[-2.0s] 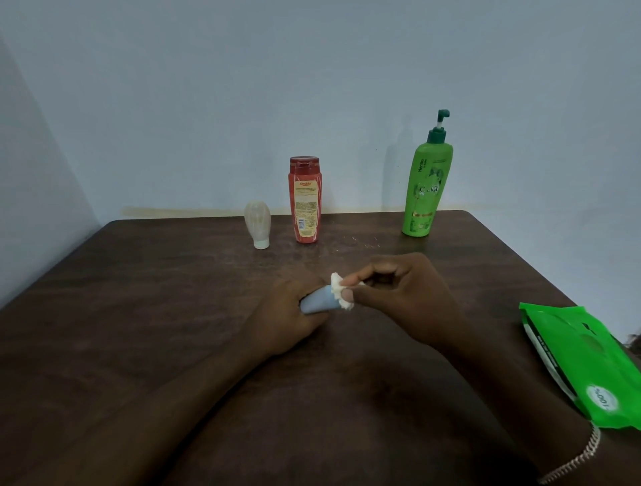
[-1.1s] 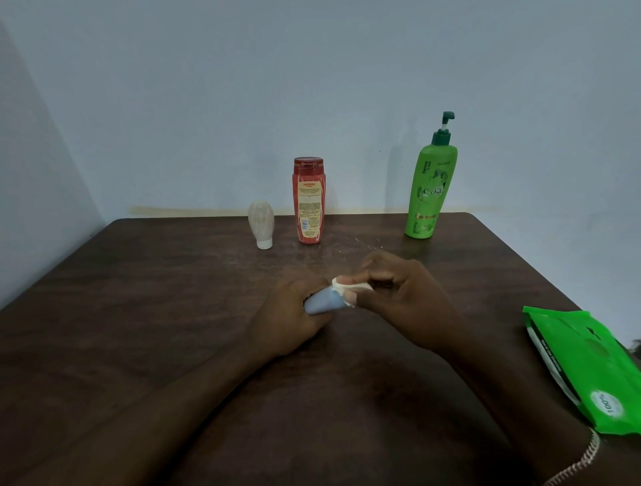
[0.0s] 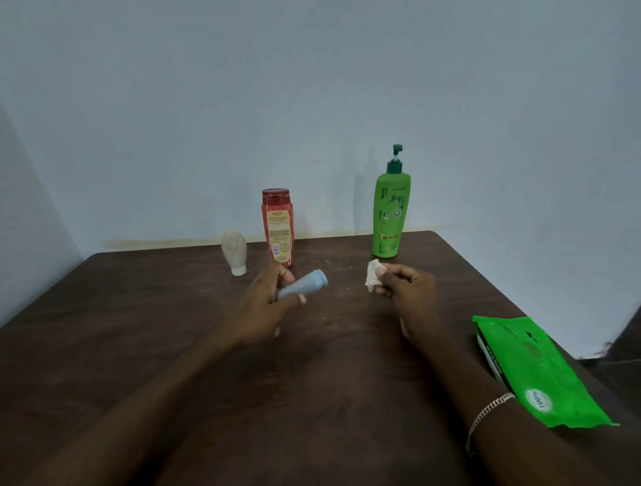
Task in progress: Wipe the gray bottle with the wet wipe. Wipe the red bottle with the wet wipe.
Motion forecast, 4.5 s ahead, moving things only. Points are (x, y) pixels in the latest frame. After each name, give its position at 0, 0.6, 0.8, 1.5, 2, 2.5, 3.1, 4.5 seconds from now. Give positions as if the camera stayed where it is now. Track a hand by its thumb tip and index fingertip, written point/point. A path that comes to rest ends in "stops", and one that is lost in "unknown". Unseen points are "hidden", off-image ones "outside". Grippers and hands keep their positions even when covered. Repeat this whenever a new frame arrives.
small gray bottle: (302, 287) (340, 241) stops
red bottle: (278, 227) (278, 227) (278, 227) (278, 227) (279, 228) (289, 242) (309, 302) (302, 311)
white wet wipe: (374, 276) (389, 274) (389, 275) (389, 276) (386, 276) (382, 277) (367, 284) (321, 306)
left hand: (304, 294)/(295, 285) (344, 241)/(339, 225) (345, 241)/(339, 224) (331, 222)/(334, 200) (258, 197)/(292, 187) (255, 234)/(268, 212) (282, 326)/(268, 292) (291, 326)/(284, 304)
right hand: (379, 269)/(377, 267) (396, 272)/(393, 267) (396, 272)/(394, 267) (394, 271)/(392, 267) (393, 271)/(390, 266) (389, 273)/(385, 268) (371, 284)/(365, 276) (325, 306)/(318, 292)

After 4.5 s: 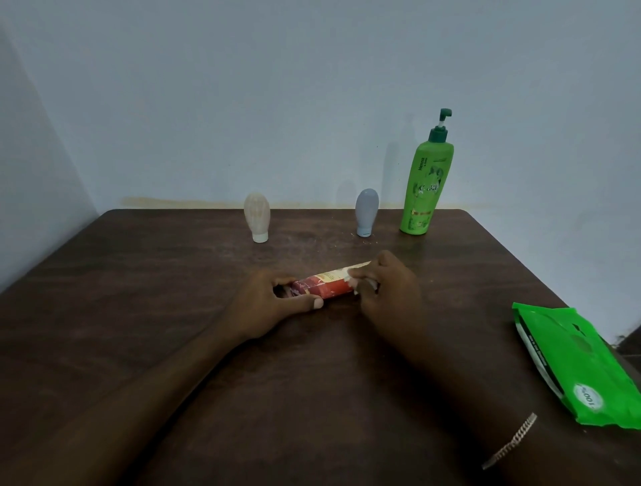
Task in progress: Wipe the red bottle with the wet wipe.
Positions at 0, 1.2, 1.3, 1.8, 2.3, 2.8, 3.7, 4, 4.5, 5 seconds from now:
red bottle: (330, 284) (333, 285) (335, 284) (341, 282) (339, 289) (339, 287) (340, 288) (341, 287) stops
white wet wipe: (354, 281) (373, 277) (378, 278) (314, 293) (328, 280) (324, 286) (353, 287) (354, 292) (387, 270) (387, 266)
left hand: (321, 298)/(312, 275) (321, 304)/(304, 270) (320, 307)/(308, 272) (319, 312)/(308, 275) stops
right hand: (358, 281)/(351, 265) (379, 275)/(370, 263) (381, 274)/(374, 262) (320, 299)/(310, 276) (333, 279)/(327, 267) (331, 290)/(319, 279) (354, 284)/(344, 277) (348, 289)/(341, 283) (389, 268)/(381, 259) (390, 265)/(384, 255)

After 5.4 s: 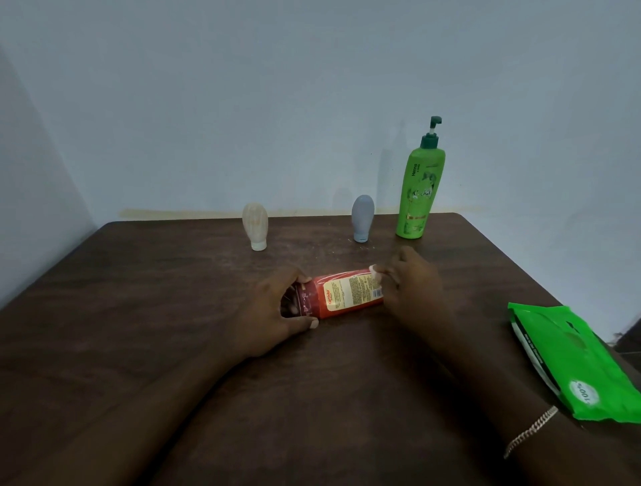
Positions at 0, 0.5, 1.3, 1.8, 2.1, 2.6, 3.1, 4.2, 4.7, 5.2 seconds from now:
white wet wipe: (375, 273) (395, 268) (349, 274) (337, 277) (359, 273) (330, 288) (324, 287) (365, 275) (332, 285) (341, 284)
left hand: (316, 320)/(308, 280) (316, 320)/(311, 281) (316, 318)/(311, 280) (316, 320)/(313, 281) (317, 319)/(312, 280) (321, 322)/(312, 282) (322, 324)/(312, 283) (319, 307)/(309, 274) (315, 306)/(310, 282) (313, 306)/(309, 279)
right hand: (380, 270)/(374, 260) (394, 265)/(390, 257) (352, 283)/(343, 259) (340, 289)/(332, 263) (360, 281)/(356, 255) (337, 317)/(331, 287) (331, 315)/(324, 284) (366, 276)/(360, 261) (335, 302)/(326, 277) (341, 293)/(335, 270)

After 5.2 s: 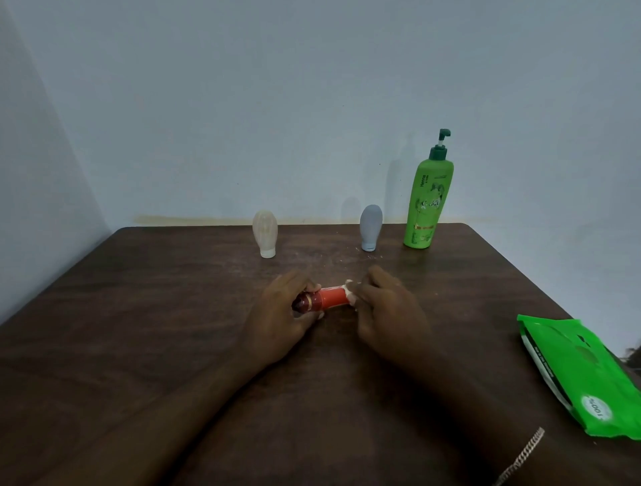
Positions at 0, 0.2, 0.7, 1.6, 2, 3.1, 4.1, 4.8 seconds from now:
red bottle: (342, 296) (345, 294) (349, 296) (347, 298) (352, 298) (350, 303) (344, 308) (350, 305)
white wet wipe: (351, 293) (384, 284) (399, 290) (327, 307) (324, 321) (321, 305) (351, 293) (366, 293)
left hand: (322, 315)/(318, 287) (322, 314)/(317, 288) (336, 319)/(317, 279) (336, 335)/(320, 295) (332, 335)/(321, 298) (332, 336)/(320, 293) stops
right hand: (350, 302)/(344, 279) (385, 288)/(379, 270) (401, 284)/(397, 273) (333, 323)/(323, 297) (332, 335)/(324, 327) (325, 325)/(316, 299) (354, 299)/(348, 290) (369, 297)/(366, 292)

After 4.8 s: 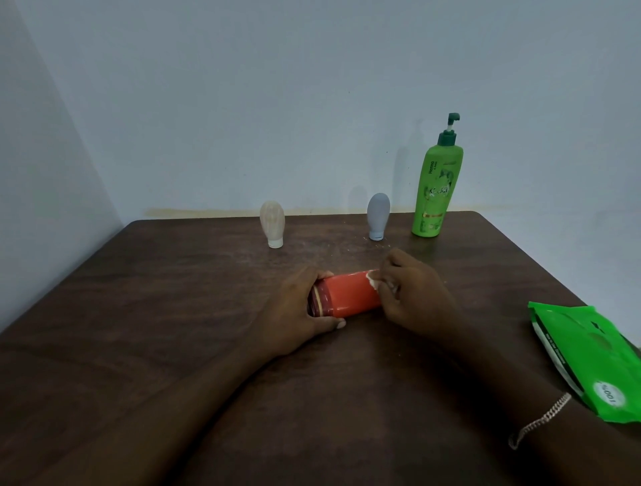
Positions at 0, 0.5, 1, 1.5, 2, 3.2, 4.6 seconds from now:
red bottle: (358, 292) (354, 290) (355, 289) (357, 288) (365, 288) (349, 284) (349, 281)
white wet wipe: (374, 280) (368, 280) (383, 282) (407, 277) (395, 270) (356, 275) (389, 272)
left hand: (345, 324)/(332, 272) (342, 321)/(330, 271) (342, 319)/(326, 271) (346, 319)/(327, 270) (345, 321)/(338, 268) (343, 306)/(329, 271) (336, 300)/(326, 271)
right hand: (377, 283)/(373, 279) (370, 286)/(366, 281) (386, 287)/(379, 279) (406, 269)/(400, 262) (398, 266)/(389, 264) (360, 284)/(352, 261) (390, 276)/(382, 259)

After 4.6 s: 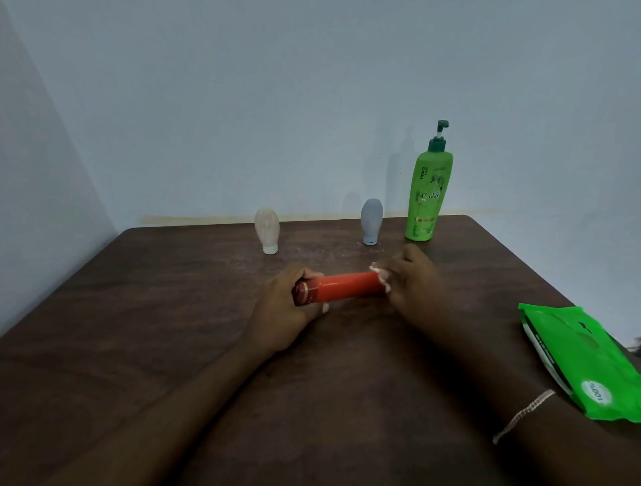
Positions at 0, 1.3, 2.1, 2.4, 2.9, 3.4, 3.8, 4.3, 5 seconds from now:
red bottle: (343, 287) (316, 284) (327, 301) (329, 301) (332, 300) (324, 301) (324, 306) (324, 276) (307, 278)
white wet wipe: (382, 278) (359, 272) (355, 280) (354, 282) (364, 280) (363, 287) (368, 289) (362, 264) (361, 262)
left hand: (330, 306)/(320, 278) (332, 297)/(307, 245) (343, 322)/(333, 267) (347, 318)/(333, 267) (348, 320)/(335, 269) (329, 320)/(328, 281) (336, 330)/(332, 282) (345, 294)/(321, 253) (325, 293)/(310, 248)
right hand: (383, 281)/(374, 265) (363, 276)/(359, 262) (361, 279)/(360, 278) (358, 279)/(361, 279) (358, 270)/(361, 270) (366, 280)/(376, 283) (363, 277)/(368, 291) (359, 267)/(344, 252) (371, 259)/(368, 242)

